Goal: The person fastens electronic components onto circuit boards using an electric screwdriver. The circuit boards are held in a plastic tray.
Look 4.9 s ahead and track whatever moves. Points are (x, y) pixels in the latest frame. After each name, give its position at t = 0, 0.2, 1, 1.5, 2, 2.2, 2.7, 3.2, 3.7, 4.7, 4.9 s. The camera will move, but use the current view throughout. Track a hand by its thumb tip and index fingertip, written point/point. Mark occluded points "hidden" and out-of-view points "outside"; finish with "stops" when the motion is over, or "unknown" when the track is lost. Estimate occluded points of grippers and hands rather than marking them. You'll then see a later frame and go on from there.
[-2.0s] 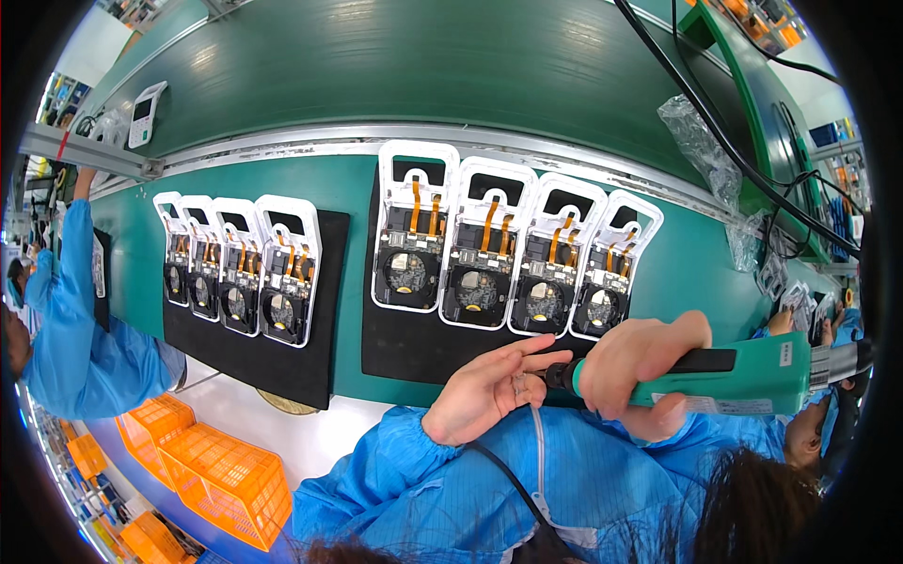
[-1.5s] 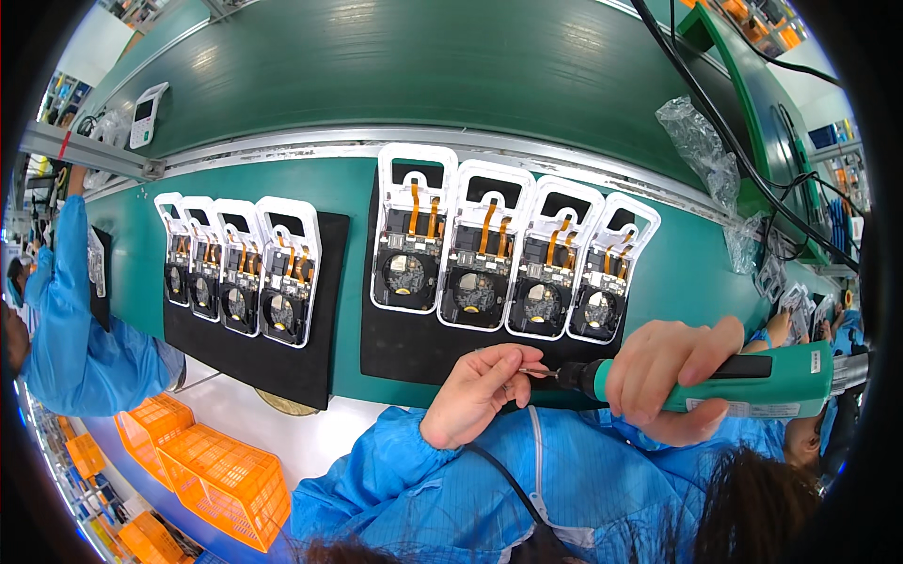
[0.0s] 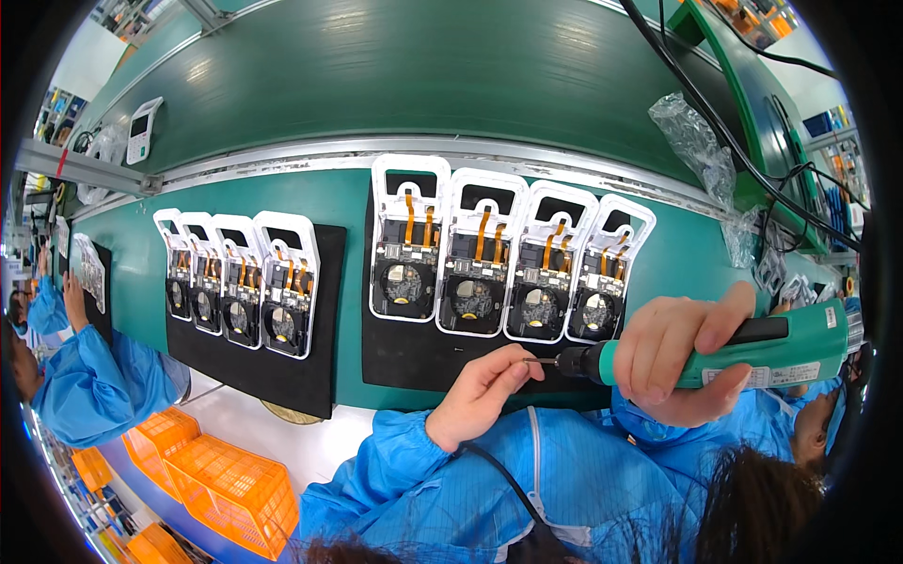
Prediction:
green electric screwdriver: (727, 354) (734, 354) (723, 356) (731, 335) (677, 308) (668, 306) (660, 311) (660, 322) (639, 353) (597, 393) (607, 400)
left hand: (524, 363)/(539, 366) (524, 370)/(538, 360) (520, 374)/(535, 367) (487, 363)/(491, 331) (484, 327)/(490, 279) (487, 327)/(491, 279) (485, 329)/(490, 280) (487, 328)/(491, 278) (486, 327)/(489, 280) (465, 373)/(451, 339) (460, 362)/(458, 348)
right hand: (752, 383)/(717, 326) (761, 384)/(726, 327) (745, 396)/(711, 340) (769, 354)/(726, 311) (672, 328)/(647, 274) (654, 335)/(639, 276) (651, 345)/(632, 282) (601, 372)/(612, 304) (560, 386)/(579, 346) (552, 454)/(548, 377) (584, 463)/(569, 383)

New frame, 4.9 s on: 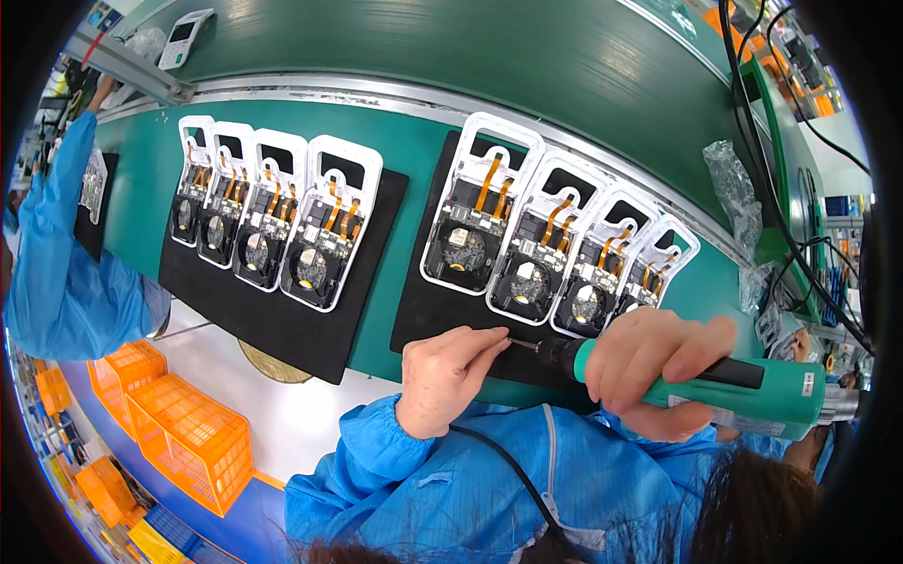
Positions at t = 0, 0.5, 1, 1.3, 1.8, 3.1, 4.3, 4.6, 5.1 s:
green electric screwdriver: (708, 385) (705, 372) (725, 299) (693, 283) (672, 285) (632, 297) (751, 292) (750, 293) (749, 305)
left hand: (499, 344)/(501, 329) (504, 344)/(505, 333) (489, 330)/(503, 286) (484, 344)/(506, 286) (484, 344)/(505, 288) (485, 337)/(506, 292) (421, 277)/(413, 257) (430, 290)/(426, 267) (422, 296)/(452, 310)
right hand: (673, 446)/(684, 367) (663, 426)/(678, 358) (757, 345)/(716, 263) (678, 312)/(642, 240) (644, 315)/(619, 239) (555, 351)/(554, 257) (769, 298)/(722, 246) (774, 304)/(734, 260) (763, 318)/(723, 266)

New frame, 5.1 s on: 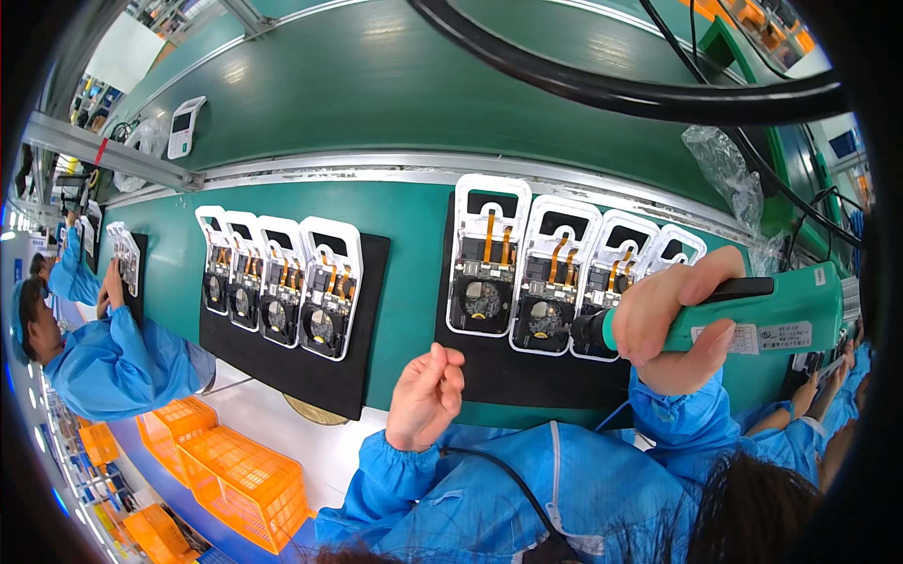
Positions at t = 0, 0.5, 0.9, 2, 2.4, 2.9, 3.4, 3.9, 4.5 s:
green electric screwdriver: (725, 319) (706, 328) (701, 339) (669, 361) (661, 356) (662, 296) (641, 293) (629, 294) (626, 338)
left hand: (426, 345)/(455, 354) (486, 359)/(505, 366) (503, 364)/(502, 391) (515, 370)/(504, 362) (512, 372)/(511, 359) (496, 329)/(494, 279) stops
right hand: (740, 334)/(694, 278) (702, 350)/(663, 296) (695, 370)/(654, 309) (636, 404)/(598, 349) (638, 395)/(600, 340) (661, 311)/(627, 264) (594, 334)/(591, 265) (581, 332)/(581, 270) (539, 357)/(568, 333)

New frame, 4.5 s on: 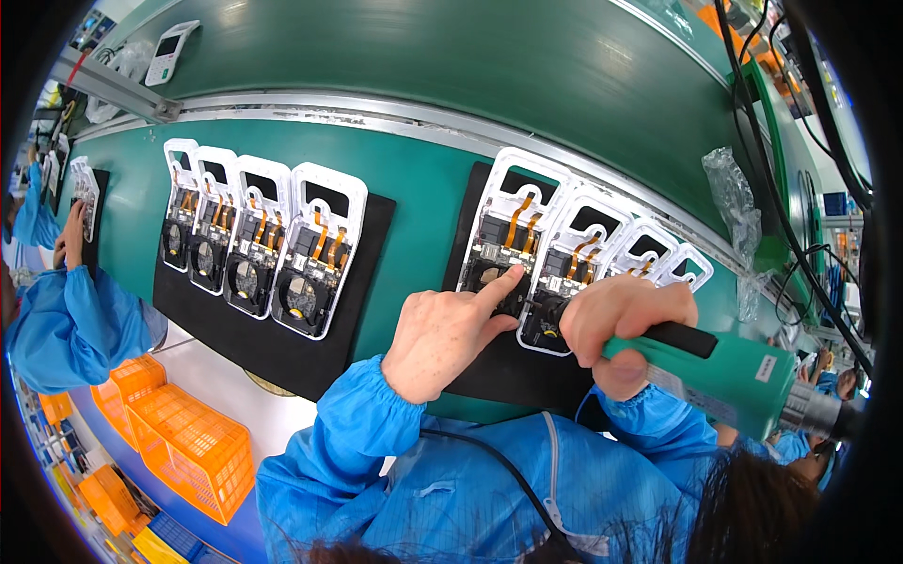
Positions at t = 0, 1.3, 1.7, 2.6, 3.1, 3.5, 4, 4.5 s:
green electric screwdriver: (680, 361) (717, 417) (727, 403) (708, 398) (715, 382) (687, 314) (601, 304) (569, 305)
left hand: (505, 324)/(513, 271) (489, 337)/(529, 329) (514, 375)/(514, 360) (507, 370)/(506, 360) (498, 358)/(501, 330) (460, 338)/(472, 295) (462, 353)/(472, 297) (466, 348)/(477, 299)
right hand: (589, 372)/(615, 347) (680, 468)/(665, 400) (727, 446)/(694, 377) (698, 446)/(666, 376) (711, 436)/(678, 360) (697, 356)/(640, 257) (544, 360)/(527, 260) (480, 337)/(504, 267)

